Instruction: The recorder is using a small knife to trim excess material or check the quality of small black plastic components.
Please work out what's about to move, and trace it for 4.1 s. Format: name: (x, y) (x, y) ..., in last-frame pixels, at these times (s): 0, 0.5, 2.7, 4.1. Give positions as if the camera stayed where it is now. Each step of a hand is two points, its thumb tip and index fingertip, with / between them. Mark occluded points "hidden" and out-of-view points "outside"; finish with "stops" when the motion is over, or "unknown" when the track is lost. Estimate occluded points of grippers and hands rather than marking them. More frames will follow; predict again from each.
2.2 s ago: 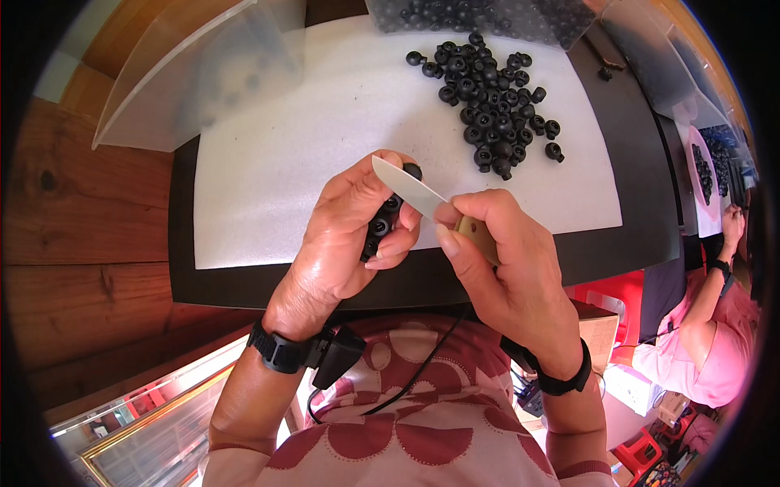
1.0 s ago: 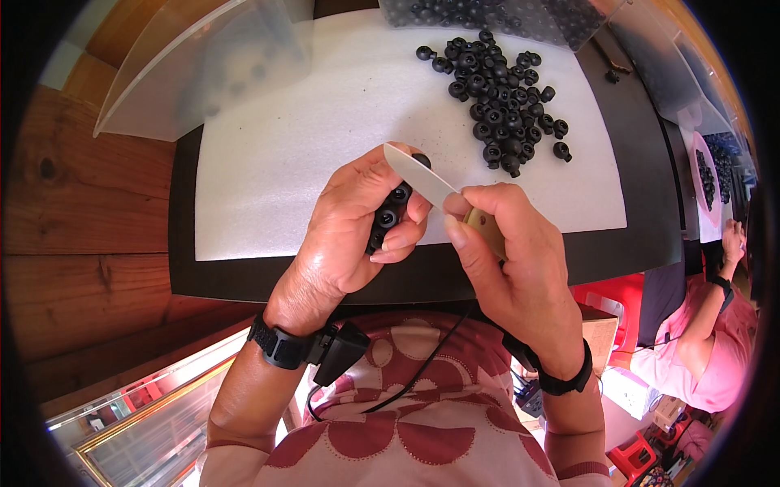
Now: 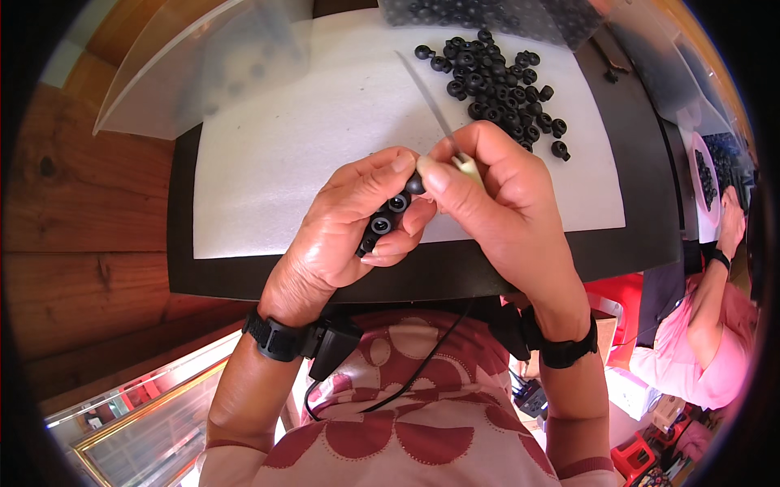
small knife with pale handle: (450, 138) (427, 190) (451, 139) (423, 204)
left hand: (398, 144)/(424, 186) (388, 144)/(417, 179) (397, 146)/(423, 183) (378, 148)/(407, 177)
right hand: (431, 168)/(440, 169) (441, 222)/(449, 198) (425, 167)/(439, 174) (435, 234)/(448, 202)

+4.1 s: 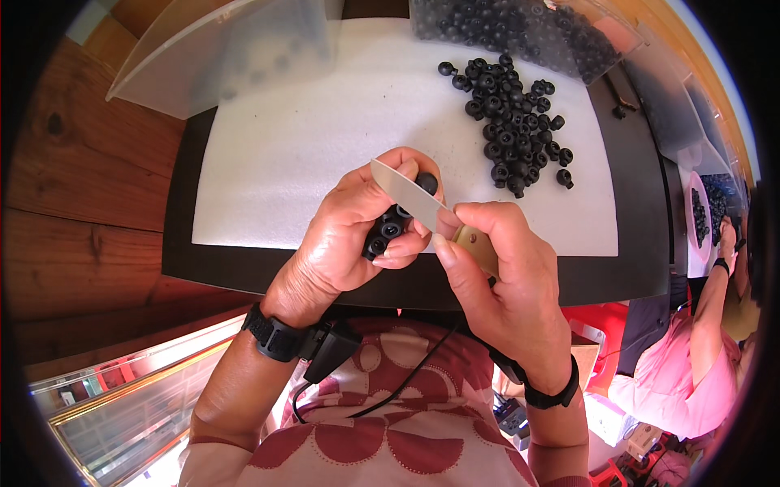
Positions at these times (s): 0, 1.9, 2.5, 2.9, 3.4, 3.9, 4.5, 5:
small knife with pale handle: (435, 215) (460, 156) (453, 142) (423, 185) (415, 194) (414, 194) (414, 195) (413, 189)
handful of black plastic ball parts: (395, 220) (399, 229) (386, 230) (378, 219) (377, 209) stops
left hand: (401, 157)/(422, 188) (408, 157)/(439, 188) (401, 157)/(431, 182) (382, 148)/(417, 171) (368, 143)/(403, 176) (369, 142)/(404, 176) (380, 157)/(409, 171) (376, 147)/(412, 164)
right hand: (443, 246)/(459, 216) (438, 193)/(451, 183) (429, 181)/(444, 178) (435, 222)/(450, 196) (425, 229)/(440, 202) (428, 224)/(441, 202) (426, 228)/(438, 204) (424, 216)/(435, 198)

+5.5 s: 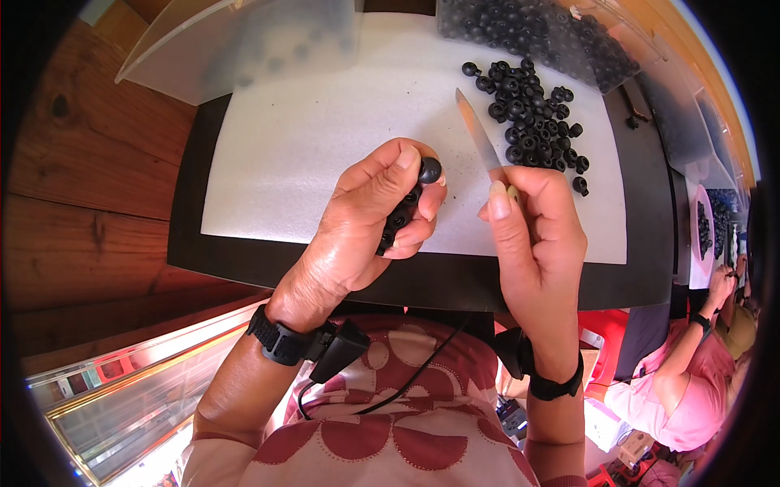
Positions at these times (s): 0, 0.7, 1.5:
small knife with pale handle: (490, 158) (443, 200) (446, 197)
right hand: (492, 198)/(501, 187) (454, 230)/(467, 210) (455, 228)/(468, 209)

